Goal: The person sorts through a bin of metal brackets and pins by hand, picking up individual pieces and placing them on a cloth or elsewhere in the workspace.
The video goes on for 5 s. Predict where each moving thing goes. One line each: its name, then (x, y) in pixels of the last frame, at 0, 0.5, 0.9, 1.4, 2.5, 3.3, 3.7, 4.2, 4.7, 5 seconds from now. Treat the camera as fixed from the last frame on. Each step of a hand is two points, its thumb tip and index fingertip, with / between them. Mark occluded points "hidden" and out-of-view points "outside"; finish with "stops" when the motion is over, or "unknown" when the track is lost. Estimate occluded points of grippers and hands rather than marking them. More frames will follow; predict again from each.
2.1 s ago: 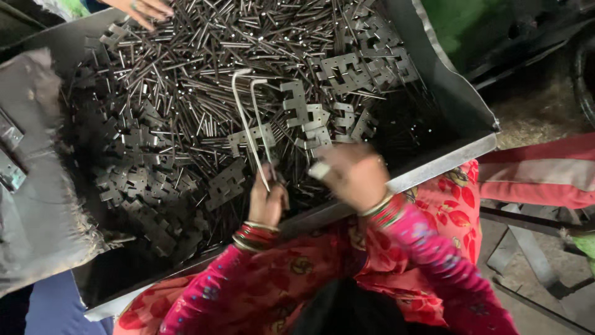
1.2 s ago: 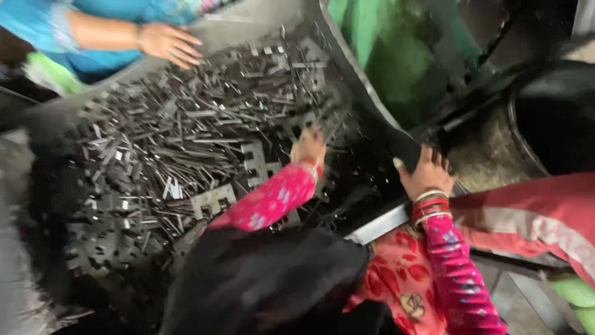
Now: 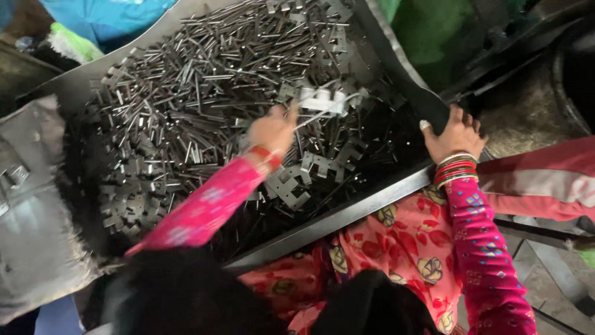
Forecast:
U-shaped metal wire tongs: (321, 112) (337, 119) (286, 160) (330, 151) (280, 165) (243, 199) (238, 195) (236, 187) (238, 194) (260, 219)
left hand: (286, 118)/(282, 112) (306, 137)/(312, 112) (240, 188)/(252, 158) (286, 163)/(300, 140) (250, 204)/(255, 174) (225, 231)/(220, 208) (223, 230)/(217, 209) (229, 228)/(221, 211) (240, 233)/(226, 216) (285, 244)/(260, 230)
right hand: (423, 126)/(455, 107) (422, 122)/(452, 103) (427, 120)/(459, 102) (425, 122)/(455, 103) (430, 113)/(459, 98) (430, 106)/(459, 91) (432, 104)/(461, 87) (440, 102)/(468, 83) (320, 184)/(322, 170) (279, 244)/(280, 233)

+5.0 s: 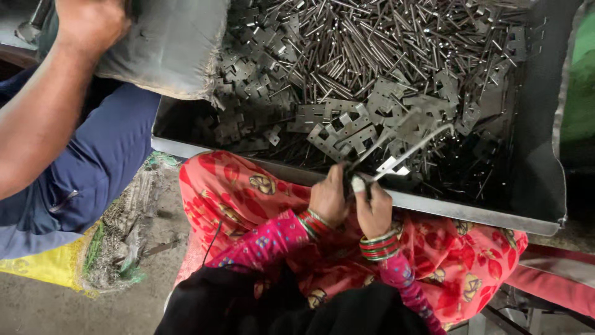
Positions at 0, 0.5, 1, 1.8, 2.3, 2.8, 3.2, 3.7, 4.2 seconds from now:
U-shaped metal wire tongs: (392, 151) (355, 154) (358, 165) (406, 124) stops
notched metal hinge plate: hidden hidden hidden hidden hidden (279, 36) (272, 35) (335, 85) hidden
notched metal hinge plate: hidden hidden hidden hidden hidden hidden (334, 95) (339, 113) hidden
left hand: (350, 189)/(342, 162) (340, 205)/(337, 196) (343, 177)/(333, 174) (261, 100)/(260, 95) (269, 98)/(269, 97) (258, 53)/(258, 31) (267, 54)/(270, 31) (322, 108)/(320, 90) unknown
right hand: (355, 185)/(358, 178) (360, 198)/(361, 196) (374, 201)/(370, 196) (365, 135)/(385, 116) (367, 131)/(380, 123) (287, 139)/(287, 129) (318, 116)/(317, 109) (351, 109)/(338, 105) (323, 148)/(328, 131)

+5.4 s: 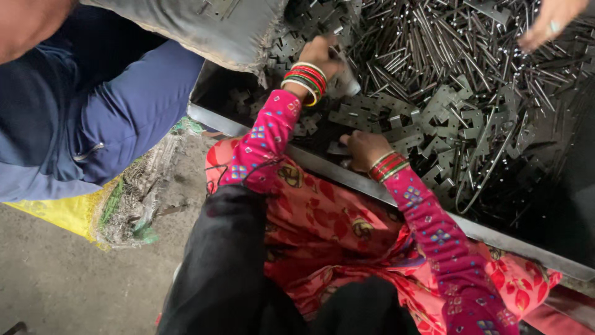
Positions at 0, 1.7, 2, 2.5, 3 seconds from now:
notched metal hinge plate: hidden (438, 114) (433, 125) (404, 141) (365, 145)
right hand: (349, 163)/(347, 144) (412, 128)/(430, 126) (433, 134)/(442, 126) (392, 136)/(397, 134) (367, 153)/(373, 142)

